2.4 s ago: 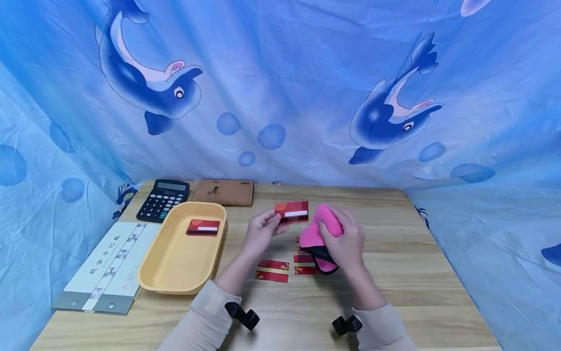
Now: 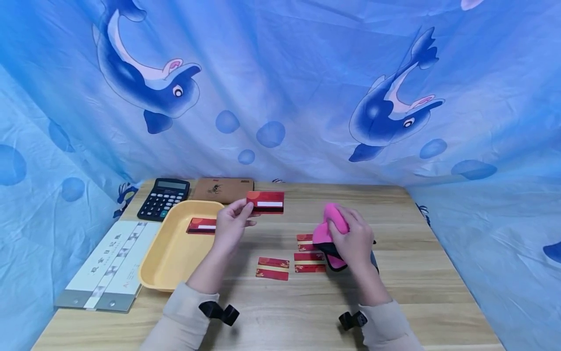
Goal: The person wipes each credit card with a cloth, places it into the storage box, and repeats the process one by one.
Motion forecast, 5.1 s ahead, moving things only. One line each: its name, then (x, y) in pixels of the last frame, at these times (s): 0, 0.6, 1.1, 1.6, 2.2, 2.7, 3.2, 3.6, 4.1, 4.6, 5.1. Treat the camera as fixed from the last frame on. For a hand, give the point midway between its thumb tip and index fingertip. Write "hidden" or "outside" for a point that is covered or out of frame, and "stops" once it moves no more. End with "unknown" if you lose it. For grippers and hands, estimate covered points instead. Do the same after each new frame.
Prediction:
pink cloth with black trim: (330, 237) (341, 239) (346, 239) (347, 239) (348, 241) (352, 242) (356, 244) stops
red credit card: (266, 202) (222, 194) (199, 204) (201, 215) (202, 224) stops
left hand: (248, 203) (204, 199) (177, 205) (178, 219) (181, 226) (181, 222) (219, 205) (258, 213) (284, 232) (298, 237) (303, 242)
right hand: (329, 214) (343, 216) (348, 217) (350, 217) (349, 218) (355, 219) (360, 222) (363, 222) stops

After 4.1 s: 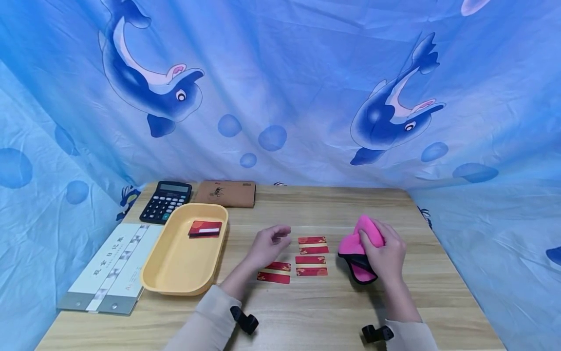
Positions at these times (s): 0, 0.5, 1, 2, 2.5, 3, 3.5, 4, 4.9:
pink cloth with black trim: (359, 249) (357, 250) (360, 251) (360, 252) (357, 254) (354, 253) (345, 243) (321, 237) (314, 236)
red credit card: (313, 245) (313, 245) (312, 245) (306, 243) (301, 242) (295, 233) (295, 215) (307, 212) (304, 217)
left hand: (286, 235) (299, 240) (304, 245) (298, 242) (293, 238) (286, 236) (284, 214) (296, 212) (293, 215)
right hand: (364, 226) (362, 228) (365, 230) (364, 231) (360, 232) (357, 233) (347, 222) (321, 214) (313, 213)

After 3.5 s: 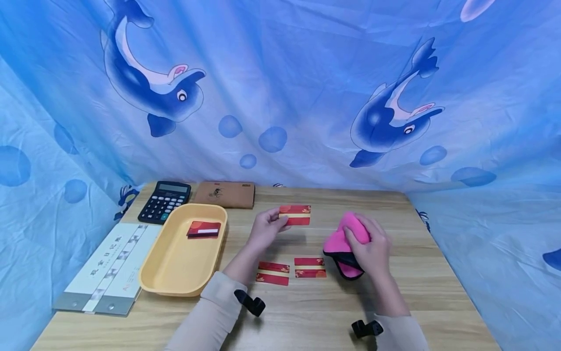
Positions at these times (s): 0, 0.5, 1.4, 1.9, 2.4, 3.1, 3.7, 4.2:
pink cloth with black trim: (345, 245) (320, 238) (313, 237) (300, 239) (318, 237) (337, 239) (332, 242) (315, 240)
red credit card: (295, 215) (307, 213) (304, 218) (314, 210) (303, 217) (300, 208) (293, 209) (305, 219)
left hand: (284, 215) (295, 213) (292, 216) (296, 217) (293, 217) (281, 210) (281, 211) (296, 218)
right hand: (346, 224) (321, 215) (313, 214) (295, 219) (322, 214) (340, 215) (333, 219) (313, 217)

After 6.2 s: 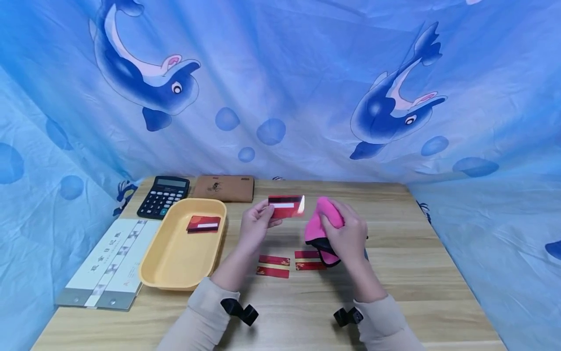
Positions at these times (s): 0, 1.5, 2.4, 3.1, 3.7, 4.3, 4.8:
pink cloth with black trim: (322, 230) (344, 235) (345, 236) (348, 237) stops
red credit card: (286, 206) (203, 210) (205, 223) stops
left hand: (270, 203) (182, 209) (184, 217) (198, 205) (255, 229) (266, 262) (264, 266)
right hand: (321, 208) (349, 212) (348, 214) (353, 215) stops

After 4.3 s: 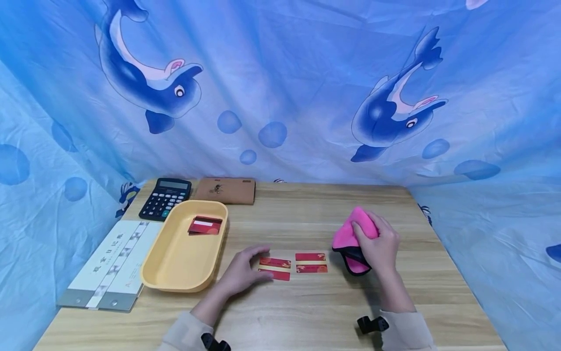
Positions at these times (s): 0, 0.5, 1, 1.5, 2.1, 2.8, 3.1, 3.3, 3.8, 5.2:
pink cloth with black trim: (352, 240) (351, 241) (351, 241) (345, 235) (321, 229) (300, 229) (312, 226) (301, 230) (313, 227) (328, 234)
red credit card: (274, 269) (275, 270) (273, 267) (274, 220) (300, 205) (302, 201) (301, 207) (310, 199) (298, 208) (295, 201)
left hand: (267, 264) (265, 268) (265, 264) (263, 223) (288, 205) (292, 206) (292, 205) (294, 204) (289, 206) (281, 202)
right hand: (358, 219) (357, 219) (355, 219) (349, 213) (320, 206) (297, 207) (308, 204) (294, 211) (313, 205) (327, 211)

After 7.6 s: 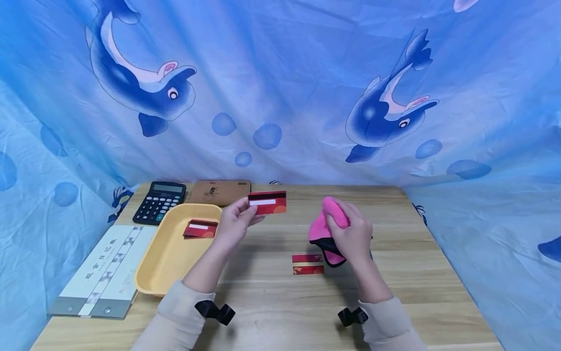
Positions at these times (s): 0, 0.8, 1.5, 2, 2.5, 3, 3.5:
pink cloth with black trim: (327, 230) (343, 233) (343, 235) (343, 236) (344, 237) (345, 239) (345, 241)
red credit card: (267, 203) (204, 201) (199, 222) (202, 228) stops
left hand: (253, 204) (181, 201) (179, 222) (180, 224) (183, 213) (243, 217) (283, 248)
right hand: (326, 207) (346, 210) (348, 212) (347, 213) (347, 214) (350, 216) (350, 218)

